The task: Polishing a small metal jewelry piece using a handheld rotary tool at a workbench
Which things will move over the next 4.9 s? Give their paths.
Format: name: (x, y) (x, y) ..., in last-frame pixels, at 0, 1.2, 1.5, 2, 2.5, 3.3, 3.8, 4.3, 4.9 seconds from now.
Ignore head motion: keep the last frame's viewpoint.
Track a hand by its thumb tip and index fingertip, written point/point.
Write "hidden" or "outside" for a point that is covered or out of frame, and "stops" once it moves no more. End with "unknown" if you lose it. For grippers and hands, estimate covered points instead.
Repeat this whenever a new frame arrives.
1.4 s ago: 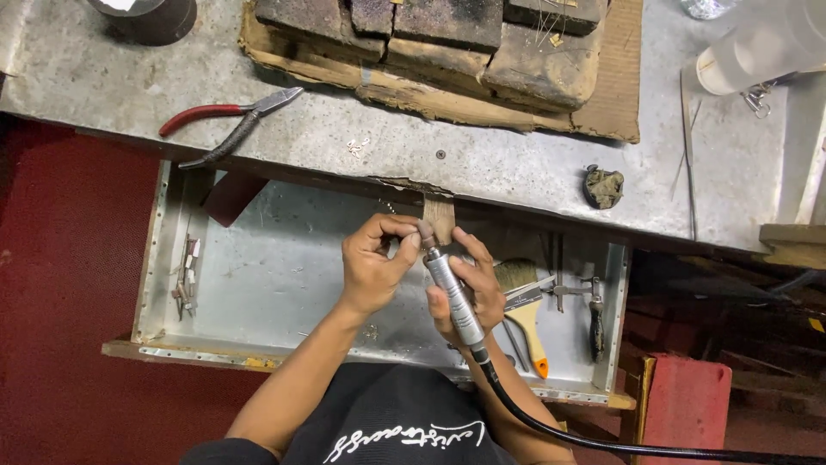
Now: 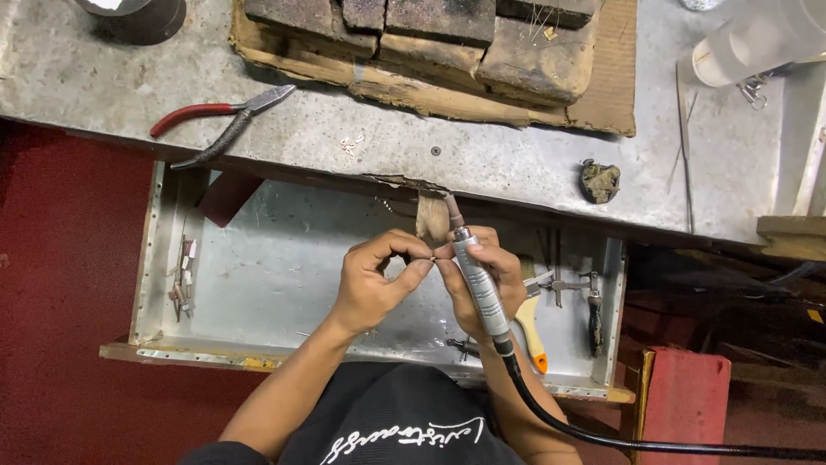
silver rotary tool handpiece: (480, 284) (459, 292) (452, 296) (453, 295) (478, 286) (490, 285) (483, 288) (464, 304) (461, 300)
small metal jewelry piece: (434, 258) (420, 233) (417, 234) (417, 233) (431, 249) (438, 262) (435, 263) (414, 232) (416, 229)
left hand: (429, 259)/(429, 255) (416, 234)/(412, 229) (416, 234)/(412, 230) (414, 235)/(411, 230) (428, 246)/(424, 246) (435, 257)/(436, 259) (432, 258)/(429, 258) (411, 236)/(406, 232) (420, 231)/(416, 228)
right hand: (437, 259)/(464, 251) (435, 283)/(452, 256) (430, 286)/(447, 259) (429, 284)/(449, 258) (440, 262)/(465, 252) (445, 262)/(480, 248) (440, 259)/(475, 246) (447, 292)/(459, 266) (439, 288)/(453, 265)

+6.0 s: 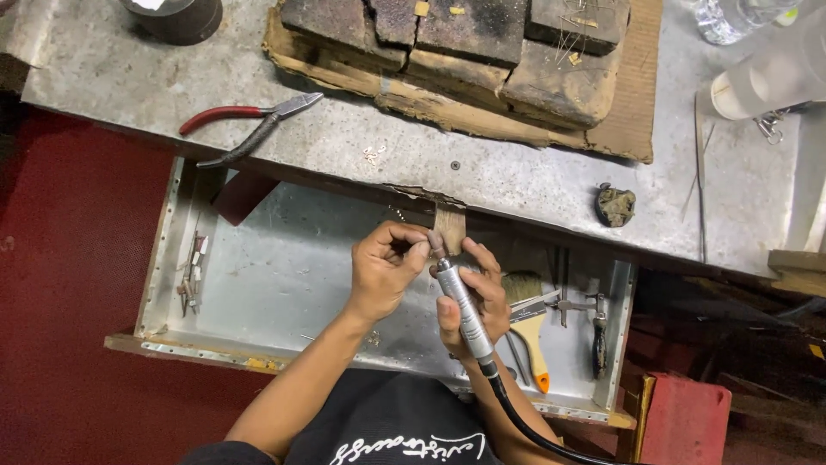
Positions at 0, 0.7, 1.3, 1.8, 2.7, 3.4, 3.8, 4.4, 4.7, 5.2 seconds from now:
silver rotary tool handpiece: (463, 311) (464, 309) (464, 310) (464, 313) (497, 302) (489, 302) (469, 309) (501, 302) stops
small metal jewelry piece: (429, 242) (430, 241) (431, 244) (430, 243) (437, 257) (440, 250) (438, 240) stops
right hand: (442, 297)/(459, 274) (442, 295)/(460, 271) (438, 297)/(461, 273) (441, 298)/(462, 273) (461, 281)/(486, 263) (457, 312)/(473, 261) (445, 294)/(464, 269) (484, 290)/(482, 267) stops

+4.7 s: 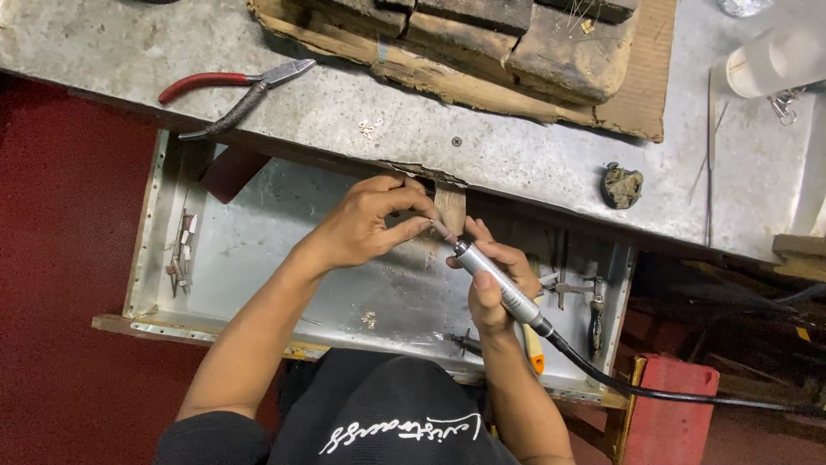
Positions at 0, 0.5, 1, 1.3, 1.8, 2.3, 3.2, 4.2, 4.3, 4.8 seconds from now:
silver rotary tool handpiece: (498, 284) (498, 286) (469, 293) (464, 294) (473, 299) (516, 309) (519, 313) (497, 301) (494, 300) (468, 295)
small metal jewelry piece: (434, 222) (434, 222) (437, 221) (432, 223) (412, 207) hidden hidden (444, 273) (443, 273) (428, 215)
left hand: (428, 223)/(431, 220) (427, 222)/(431, 220) (431, 223)/(431, 222) (429, 223)/(428, 224) (406, 204)/(406, 204) (296, 173)/(290, 172) (293, 263)/(289, 262) (438, 275)/(443, 270) (438, 271)/(440, 269) (423, 215)/(423, 219)
right hand: (481, 272)/(480, 248) (478, 273)/(480, 249) (444, 276)/(464, 252) (437, 279)/(459, 253) (447, 282)/(466, 255) (501, 304)/(525, 262) (497, 299)/(521, 264) (451, 270)/(480, 260) (449, 268)/(477, 259) (442, 278)/(467, 254)

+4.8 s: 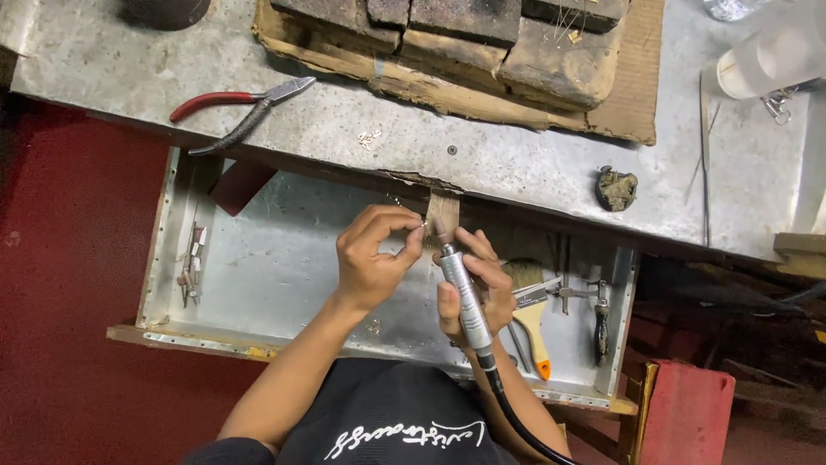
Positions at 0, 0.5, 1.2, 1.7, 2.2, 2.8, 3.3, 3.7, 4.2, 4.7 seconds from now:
silver rotary tool handpiece: (465, 300) (467, 299) (460, 295) (462, 294) (465, 296) (465, 300) (496, 302) (502, 294) (503, 298) (489, 313)
left hand: (419, 224)/(420, 227) (425, 226)/(426, 231) (427, 225)/(426, 230) (427, 227)/(427, 231) (427, 227)/(427, 231) (429, 228)/(428, 231) (435, 275)/(432, 282) (502, 424)/(507, 417) (462, 364)/(468, 358) (416, 231)/(416, 227)
right hand: (439, 284)/(463, 260) (442, 284)/(461, 262) (433, 281)/(458, 257) (434, 277)/(458, 255) (439, 279)/(461, 257) (443, 282)/(462, 258) (476, 284)/(490, 259) (484, 281)/(498, 251) (483, 284)/(498, 258) (459, 294)/(468, 277)

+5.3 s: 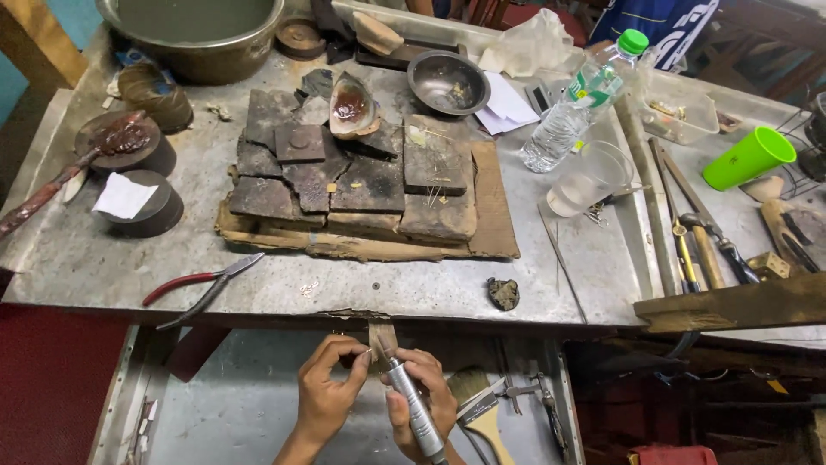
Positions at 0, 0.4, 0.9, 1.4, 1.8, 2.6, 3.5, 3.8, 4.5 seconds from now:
right hand: (395, 391)/(405, 364) (393, 391)/(403, 362) (394, 391)/(405, 364) (390, 396)/(400, 377) stops

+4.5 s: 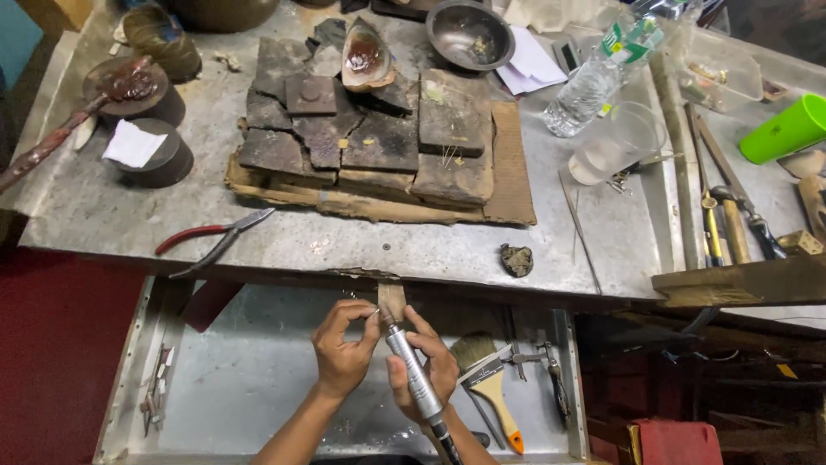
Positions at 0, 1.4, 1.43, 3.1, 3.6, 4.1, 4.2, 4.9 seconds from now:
silver rotary tool handpiece: (413, 373) (417, 375) (416, 377) (421, 373) (413, 378) (426, 369) (429, 361) (427, 360)
small metal jewelry piece: (377, 310) (380, 312) (379, 312) (379, 312) (377, 313) (381, 317) (382, 320) (393, 335)
left hand: (375, 315)/(373, 313) (376, 310)/(376, 314) (376, 310)/(375, 314) (374, 312)/(372, 315) (376, 310)/(375, 312) (377, 315)/(377, 318) (380, 320)/(379, 323) (388, 333)/(391, 331)
right hand: (393, 359)/(407, 338) (392, 363)/(409, 343) (392, 364)/(408, 344) (395, 362)/(413, 342) (391, 365)/(407, 346) (397, 353)/(414, 332) (398, 344)/(413, 327) (398, 334)/(407, 328)

